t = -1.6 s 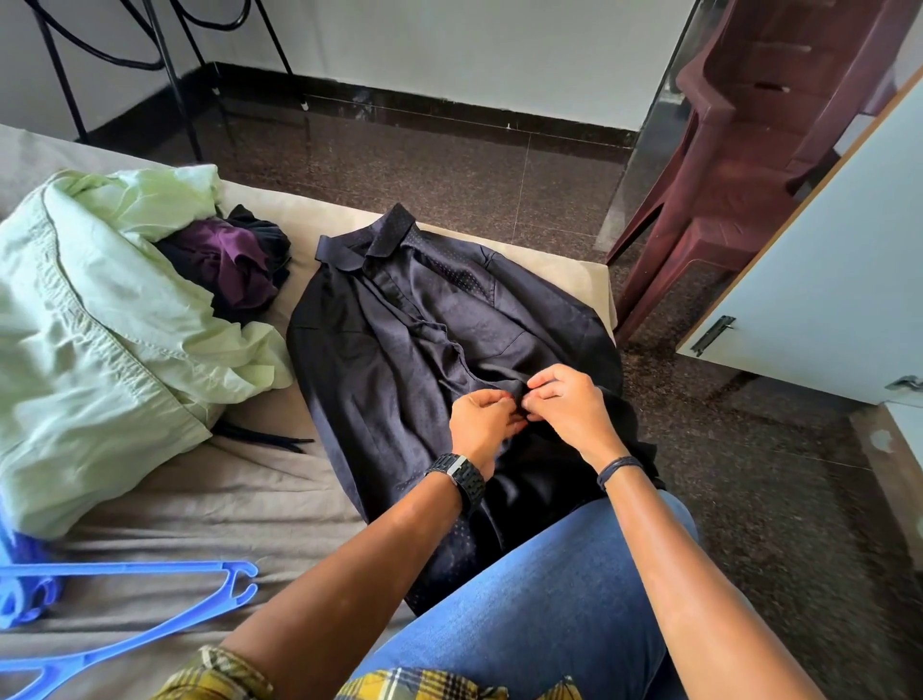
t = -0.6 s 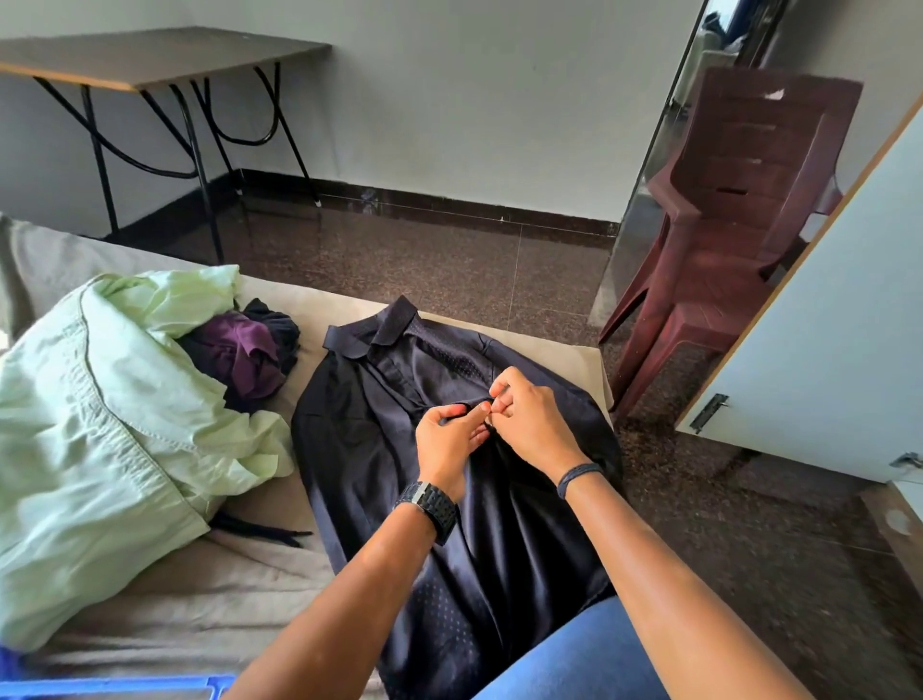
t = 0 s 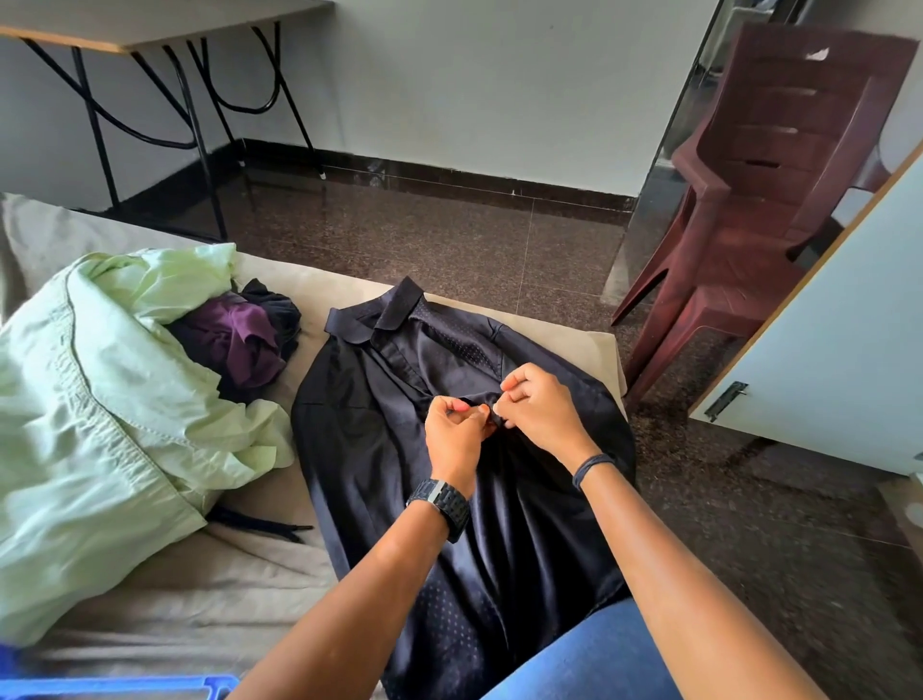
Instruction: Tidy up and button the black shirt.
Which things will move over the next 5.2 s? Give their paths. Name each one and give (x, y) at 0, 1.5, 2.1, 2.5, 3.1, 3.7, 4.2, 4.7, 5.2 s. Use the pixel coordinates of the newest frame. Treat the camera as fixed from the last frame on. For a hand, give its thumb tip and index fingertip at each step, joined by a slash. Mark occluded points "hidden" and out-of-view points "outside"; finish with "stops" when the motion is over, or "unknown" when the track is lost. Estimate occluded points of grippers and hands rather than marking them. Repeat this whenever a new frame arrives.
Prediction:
left hand: (481, 414)/(469, 408) (481, 415)/(468, 413) (483, 424)/(471, 421) (481, 430)/(471, 430) (480, 424)/(459, 419) (485, 411)/(459, 410) (491, 454)/(486, 438) (502, 513)/(522, 506) (527, 477)/(528, 468)
right hand: (502, 406)/(506, 394) (497, 421)/(494, 419) (499, 420)/(495, 424) (501, 422)/(501, 422) (505, 426)/(501, 424) (505, 412)/(498, 413) (542, 478)/(532, 468) (555, 485)/(549, 462) (560, 473)/(547, 465)

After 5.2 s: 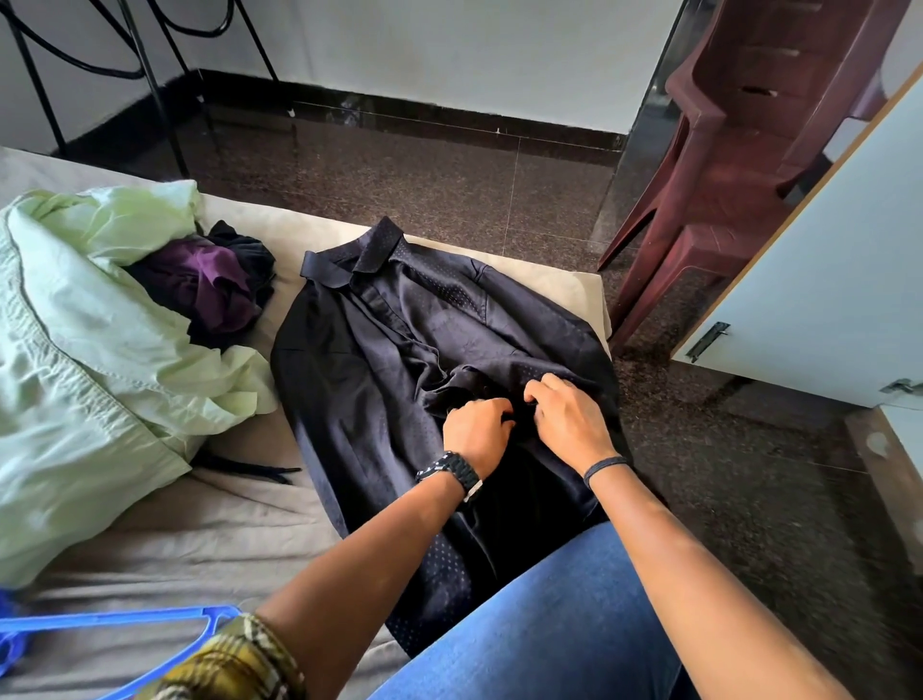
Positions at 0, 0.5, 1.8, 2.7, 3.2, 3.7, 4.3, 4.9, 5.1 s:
left hand: (512, 415)/(512, 407) (511, 428)/(510, 421) (507, 412)/(510, 412) (511, 421)/(511, 420) (508, 413)/(505, 416) (498, 393)/(482, 386) (503, 392)/(480, 392) (501, 391)/(472, 399) (499, 392)/(469, 399)
right hand: (544, 410)/(531, 403) (528, 413)/(534, 399) (522, 406)/(524, 400) (526, 416)/(521, 425) (518, 413)/(520, 421) (514, 395)/(514, 396) (510, 401)/(512, 408) (515, 399)/(517, 402) (512, 394)/(520, 396)

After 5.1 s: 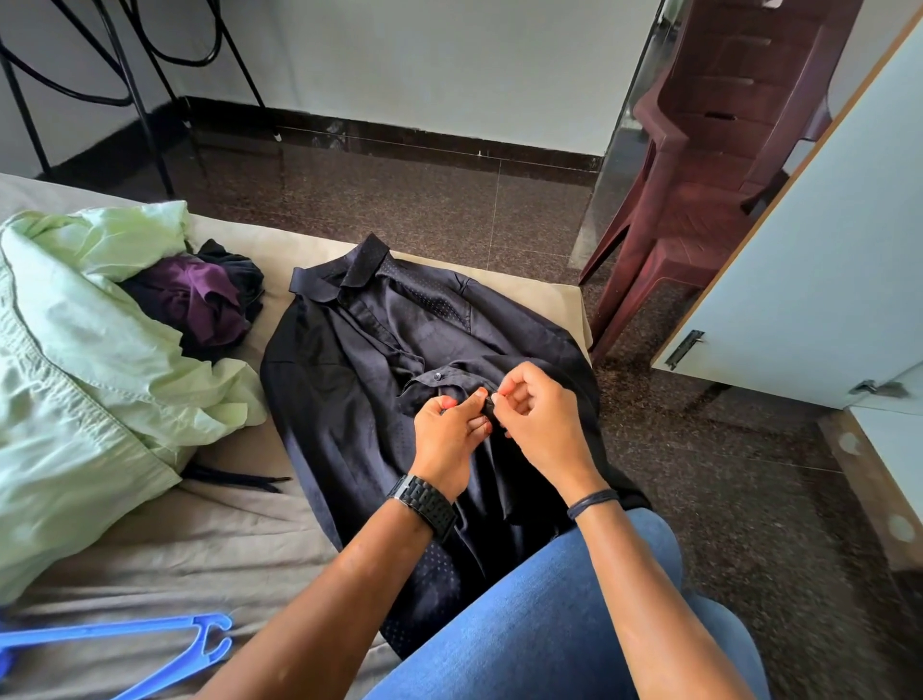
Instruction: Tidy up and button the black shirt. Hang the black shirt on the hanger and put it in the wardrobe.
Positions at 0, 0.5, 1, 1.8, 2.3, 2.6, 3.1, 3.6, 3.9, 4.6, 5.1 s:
blue plastic hanger: (115, 644) (115, 644) (115, 644) (115, 644) (115, 644) (115, 644) (115, 644) (44, 691) (27, 596) (282, 363) (408, 297)
left hand: (484, 395)/(455, 402) (488, 386)/(469, 388) (482, 393)/(495, 374) (473, 436)/(487, 428) (474, 443)/(474, 437) (471, 434)/(482, 418) (144, 587)/(151, 552) (64, 673)/(0, 642) (21, 649)/outside (239, 425)/(247, 412) (397, 335)/(403, 329)
right hand: (496, 396)/(502, 397) (501, 384)/(496, 389) (506, 449)/(521, 429) (501, 424)/(528, 442) (524, 426)/(500, 434) (530, 463)/(515, 454) (214, 583)/(203, 572) (152, 628)/(149, 627) (149, 599)/(121, 596) (306, 466)/(319, 439) (426, 389)/(423, 352)

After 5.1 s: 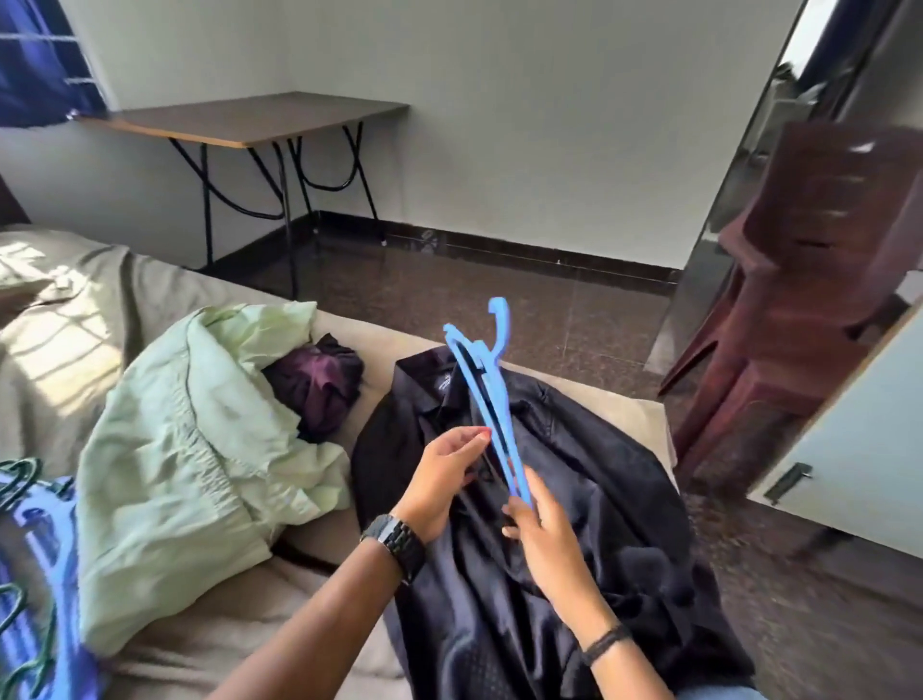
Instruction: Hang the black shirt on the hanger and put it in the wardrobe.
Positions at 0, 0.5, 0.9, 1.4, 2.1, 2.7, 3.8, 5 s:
black button-up shirt: (534, 527) (534, 527) (509, 488) (505, 484) (488, 487) (485, 495) (506, 485) (814, 362)
blue plastic hanger: (490, 397) (511, 415) (522, 367) (504, 354) (422, 369) (422, 367) (460, 344) outside
left hand: (487, 442)/(493, 436) (474, 410)/(475, 402) (422, 391)/(425, 386) (405, 389)/(402, 381) (410, 347)/(413, 349) (416, 331)/(394, 355) (450, 308)/(436, 332) outside
right hand: (509, 499)/(510, 461) (532, 469)/(527, 457) (566, 369)/(564, 374) (536, 318)/(532, 321) (457, 331)/(466, 331) (506, 388)/(502, 374) (520, 343)/(514, 330) outside

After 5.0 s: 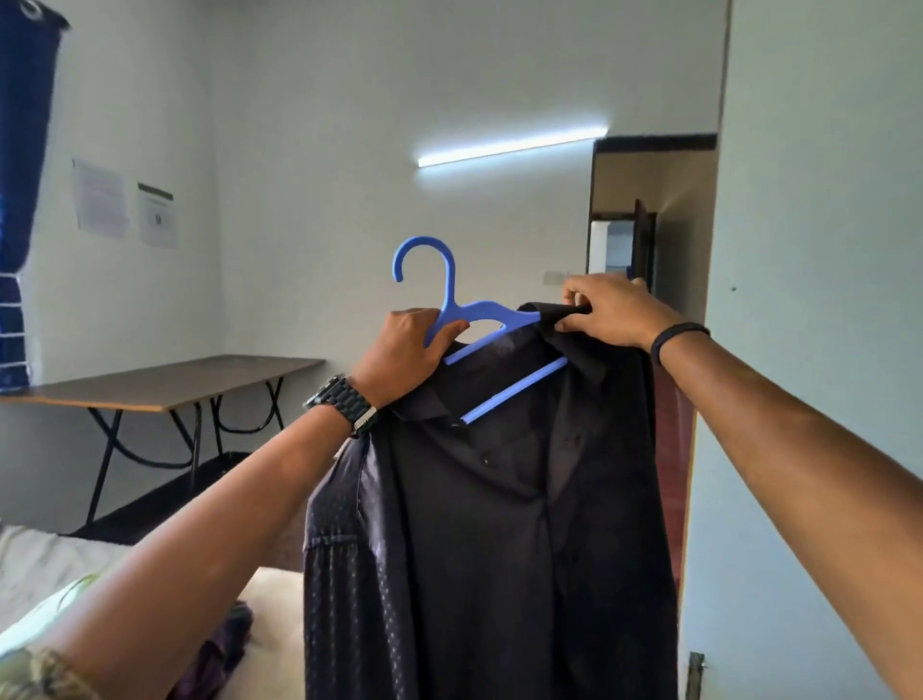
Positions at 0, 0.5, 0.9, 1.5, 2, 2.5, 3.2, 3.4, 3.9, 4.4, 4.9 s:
black button-up shirt: (498, 541) (546, 403) (507, 381) (477, 420) (396, 402) (372, 307) outside outside outside outside outside
blue plastic hanger: (469, 332) (510, 163) (500, 138) (482, 220) (403, 196) (373, 7) (401, 577) (411, 591) (395, 642) stops
left hand: (457, 320)/(430, 347) (495, 131)/(458, 167) (461, 121)/(445, 115) (445, 203)/(422, 192) (363, 172)/(338, 170) outside/(283, 24) (370, 568)/(348, 585) (386, 582)/(367, 595) (381, 668)/(384, 661) outside outside
right hand: (552, 317)/(567, 307) (624, 148)/(632, 143) (614, 159)/(637, 156) (549, 200)/(563, 225) (486, 229)/(497, 241) outside/(533, 33) (453, 592)/(471, 591) (455, 602)/(473, 601) (442, 641)/(451, 629) outside outside/(418, 684)

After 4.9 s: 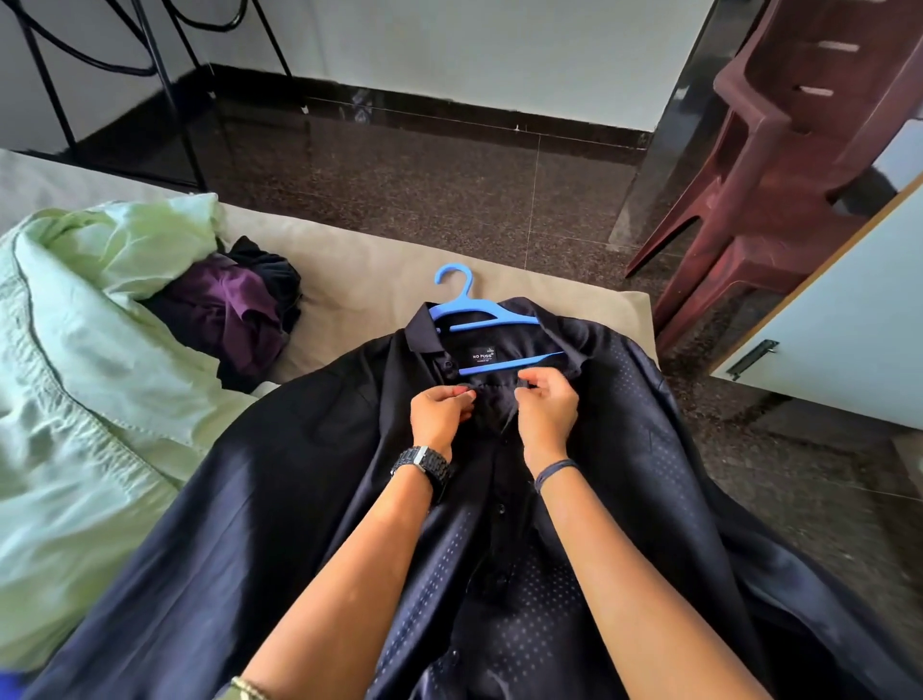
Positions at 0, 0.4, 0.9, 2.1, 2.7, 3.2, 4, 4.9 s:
black button-up shirt: (498, 520) (491, 520) (496, 524) (497, 513) (496, 515) (496, 513) (497, 509) (493, 466)
left hand: (470, 397)/(471, 395) (469, 401)/(469, 394) (474, 398)/(475, 392) (470, 395)/(471, 390) (473, 401)/(475, 393) (477, 393)/(476, 398) (467, 392)/(459, 392) (468, 349)/(459, 352)
right hand: (522, 394)/(518, 376) (495, 407)/(498, 384) (492, 397)/(500, 387) (499, 384)/(494, 386) (483, 395)/(480, 386) (479, 397)/(477, 391) (480, 386)/(484, 388) (496, 344)/(496, 339)

